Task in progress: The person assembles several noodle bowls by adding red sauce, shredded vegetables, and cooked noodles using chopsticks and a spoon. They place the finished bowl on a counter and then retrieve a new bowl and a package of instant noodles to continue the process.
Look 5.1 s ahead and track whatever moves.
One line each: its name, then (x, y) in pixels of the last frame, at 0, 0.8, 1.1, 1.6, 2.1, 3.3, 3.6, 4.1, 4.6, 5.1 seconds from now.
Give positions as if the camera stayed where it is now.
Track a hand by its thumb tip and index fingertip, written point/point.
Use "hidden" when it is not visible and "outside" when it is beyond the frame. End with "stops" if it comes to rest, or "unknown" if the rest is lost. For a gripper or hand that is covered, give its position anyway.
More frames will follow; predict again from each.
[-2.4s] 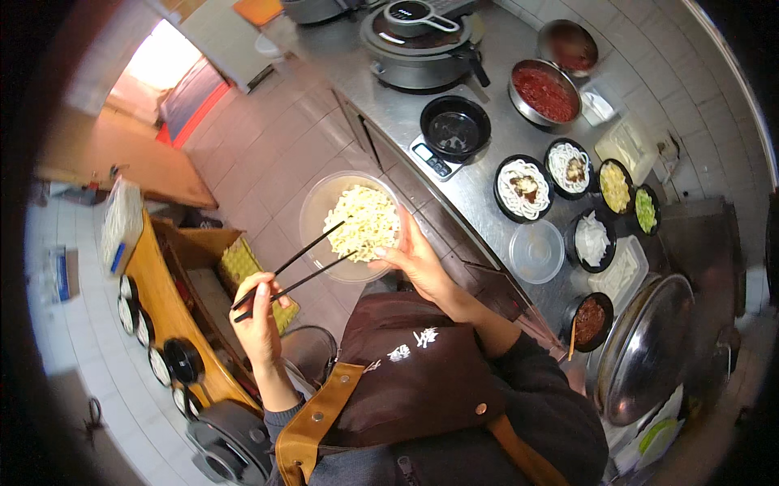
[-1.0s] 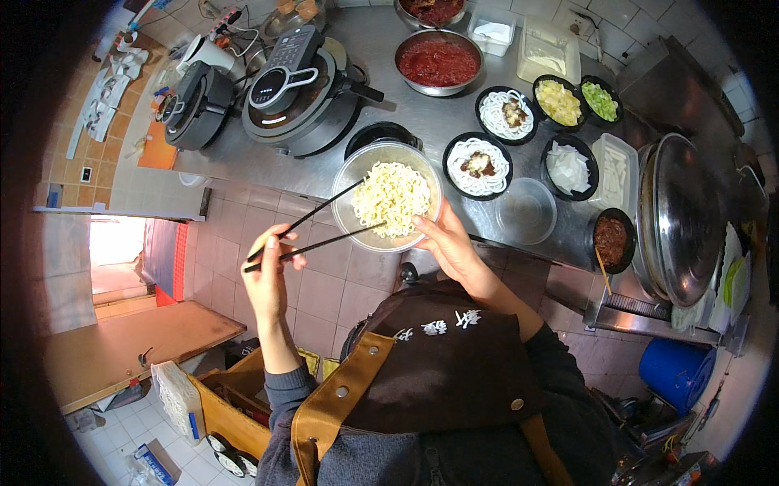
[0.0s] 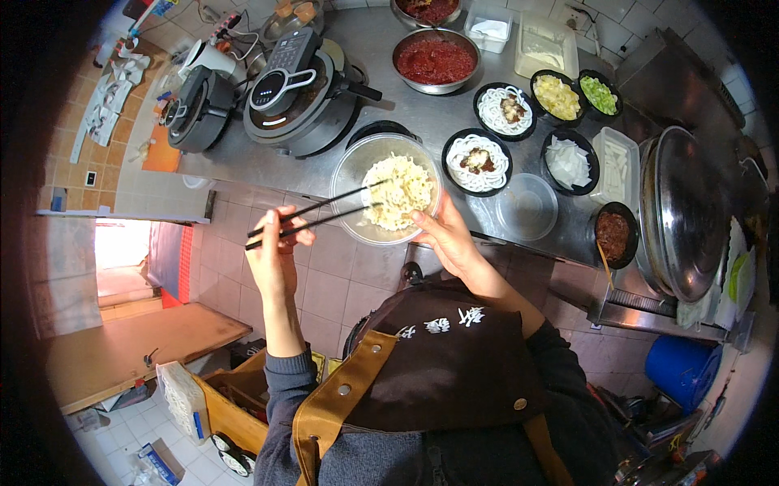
black chopsticks: (312, 215) (303, 205) (284, 185) (237, 150) (160, 97) (278, 128) (326, 150) (285, 162) (279, 200) (351, 222)
clear plastic bowl of noodles: (386, 190) (387, 192) (391, 191) (397, 187) (402, 187) (454, 208) (456, 207) (468, 196) (463, 189) (433, 201)
large clump of instant noodles: (396, 190) (375, 186) (364, 166) (335, 120) (285, 64) (344, 116) (380, 155) stops
left hand: (265, 215)/(285, 210) (257, 206)/(278, 205) (233, 190)/(254, 187) (187, 167)/(202, 157) (121, 135)/(136, 118) (235, 134)/(255, 131) (308, 139)/(320, 143) (251, 178)/(259, 172) (241, 205)/(253, 203) (315, 222)/(329, 215)
right hand: (413, 214)/(425, 178) (414, 214)/(423, 183) (418, 211)/(426, 182) (420, 208)/(436, 182) (422, 208)/(439, 184) (475, 231)/(482, 208) (478, 231)/(485, 209) (491, 219)/(494, 199) (489, 218)/(487, 192) (455, 234)/(469, 185)

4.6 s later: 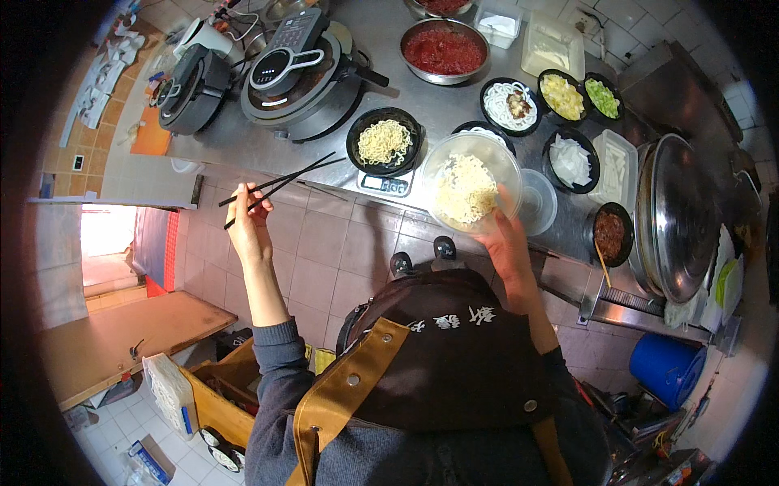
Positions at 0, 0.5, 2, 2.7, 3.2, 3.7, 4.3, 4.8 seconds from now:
black chopsticks: (280, 183) (359, 209) (350, 226) (330, 191) (291, 154) (247, 124) (254, 117) (312, 153)
clear plastic bowl of noodles: (471, 181) (443, 192) (430, 209) (421, 194) (422, 193) (423, 194) (435, 201) (443, 200)
small clump of instant noodles: hidden hidden hidden (417, 178) (373, 133) (333, 97) (337, 79) hidden
left hand: (239, 187)/(252, 185) (322, 208)/(336, 201) (306, 223)/(326, 226) (257, 203)/(285, 198) (209, 186)/(231, 176) (171, 183)/(195, 168) (198, 160)/(221, 141) (289, 150)/(299, 148)
right hand: (498, 212)/(494, 186) (465, 227)/(478, 178) (452, 231)/(459, 205) (445, 218)/(453, 191) (445, 215)/(454, 190) (446, 215)/(451, 194) (457, 222)/(459, 202) (463, 221)/(467, 203)

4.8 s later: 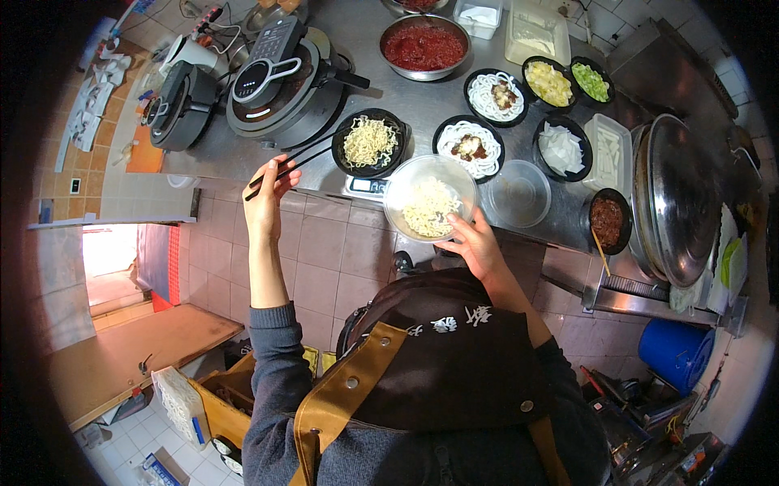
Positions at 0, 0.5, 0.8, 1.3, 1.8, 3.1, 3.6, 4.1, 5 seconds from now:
black chopsticks: (296, 162) (282, 162) (294, 169) (309, 162) (284, 142) (330, 199) (353, 208) (369, 221) (475, 228)
clear plastic bowl of noodles: (431, 198) (442, 195) (449, 193) (456, 195) (447, 190) (435, 187) (423, 194) (421, 197) (509, 231)
left hand: (272, 161)/(283, 158) (252, 177)/(261, 170) (265, 174)/(276, 170) (287, 162)/(301, 160) (244, 164)/(260, 155) (296, 189)/(313, 190) (321, 204)/(338, 202) (352, 218)/(361, 214) (352, 168)/(348, 163)
right hand: (452, 218)/(456, 199) (465, 217)/(465, 199) (471, 217)/(472, 197) (480, 220)/(477, 200) (469, 220)/(469, 197) (458, 214)/(465, 184) (447, 223)/(455, 183) (448, 225)/(451, 188) (522, 266)/(519, 238)

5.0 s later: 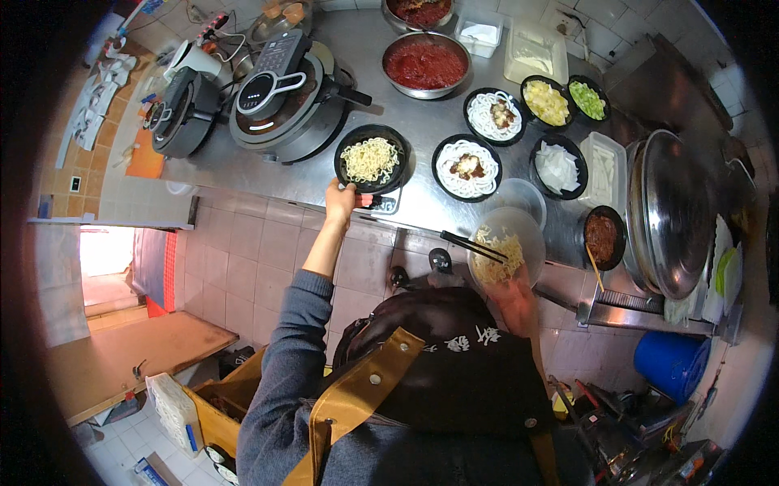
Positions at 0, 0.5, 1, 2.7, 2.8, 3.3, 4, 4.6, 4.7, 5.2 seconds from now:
black chopsticks: (472, 245) (447, 229) (403, 207) (569, 232) (567, 230) hidden hidden hidden hidden hidden
clear plastic bowl of noodles: (505, 248) (482, 222) (434, 191) (554, 253) (552, 251) (534, 228) stops
black serving bowl: (371, 159) (325, 191) (237, 214) (217, 165) stops
large clump of instant noodles: (370, 159) (330, 190) (240, 215) (218, 165) stops
empty clear plastic bowl: (520, 199) (520, 199) (520, 199) (504, 251) (505, 253) (516, 226) hidden hidden hidden hidden
left hand: (352, 184)/(348, 179) (317, 226)/(317, 219) (246, 242)/(246, 239) (449, 259)/(459, 257) (448, 257)/(457, 255) (486, 212)/(486, 210) (473, 172)/(468, 164) (556, 277)/(558, 269) (573, 312)/(577, 305) (592, 365)/(597, 364)
right hand: (518, 282)/(514, 255) (511, 249)/(498, 225) (475, 210)/(465, 191) (538, 275)/(542, 264) (537, 273)/(539, 262) (540, 258)/(518, 242) (525, 299)/(516, 287) (577, 475)/(576, 480) outside outside

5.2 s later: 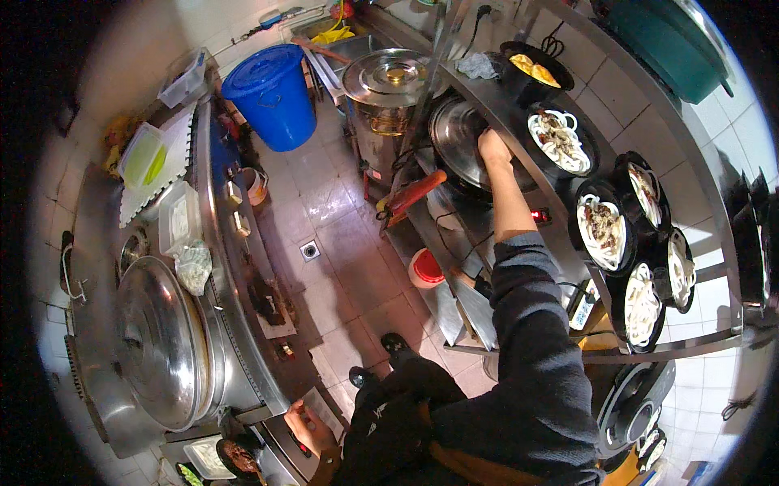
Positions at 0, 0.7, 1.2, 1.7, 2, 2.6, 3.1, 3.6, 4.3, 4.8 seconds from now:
steel wok lid: (472, 143) (438, 220) (250, 294) (245, 373) (240, 381) (251, 398) stops
left hand: (306, 409)/(300, 402) (296, 394)/(294, 387) (280, 413)/(275, 408) (259, 418)/(264, 411) (270, 408)/(272, 405) (269, 430)/(280, 416) (304, 450)/(316, 439) unknown
right hand: (485, 128)/(491, 126) (444, 201)/(461, 181) (271, 289)/(268, 272) (272, 350)/(269, 345) (260, 342)/(258, 345) (283, 368)/(287, 375) (315, 375)/(310, 386) (275, 334)/(270, 315) (203, 433)/(194, 419) (215, 428)/(203, 417)

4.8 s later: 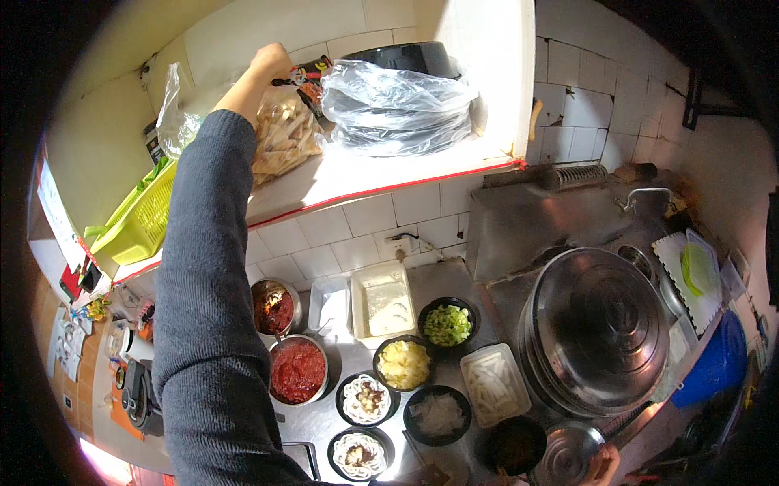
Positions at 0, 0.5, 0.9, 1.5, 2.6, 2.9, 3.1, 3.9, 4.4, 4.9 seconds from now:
black instant noodle packet: (309, 80) outside (651, 391) outside outside outside outside hidden hidden hidden
black instant noodle packet: hidden hidden hidden outside (626, 427) stops
left hand: (286, 71)/(280, 70) outside unknown
right hand: (595, 460)/(610, 449) (597, 469)/(607, 454) outside/(587, 467) outside outside unknown

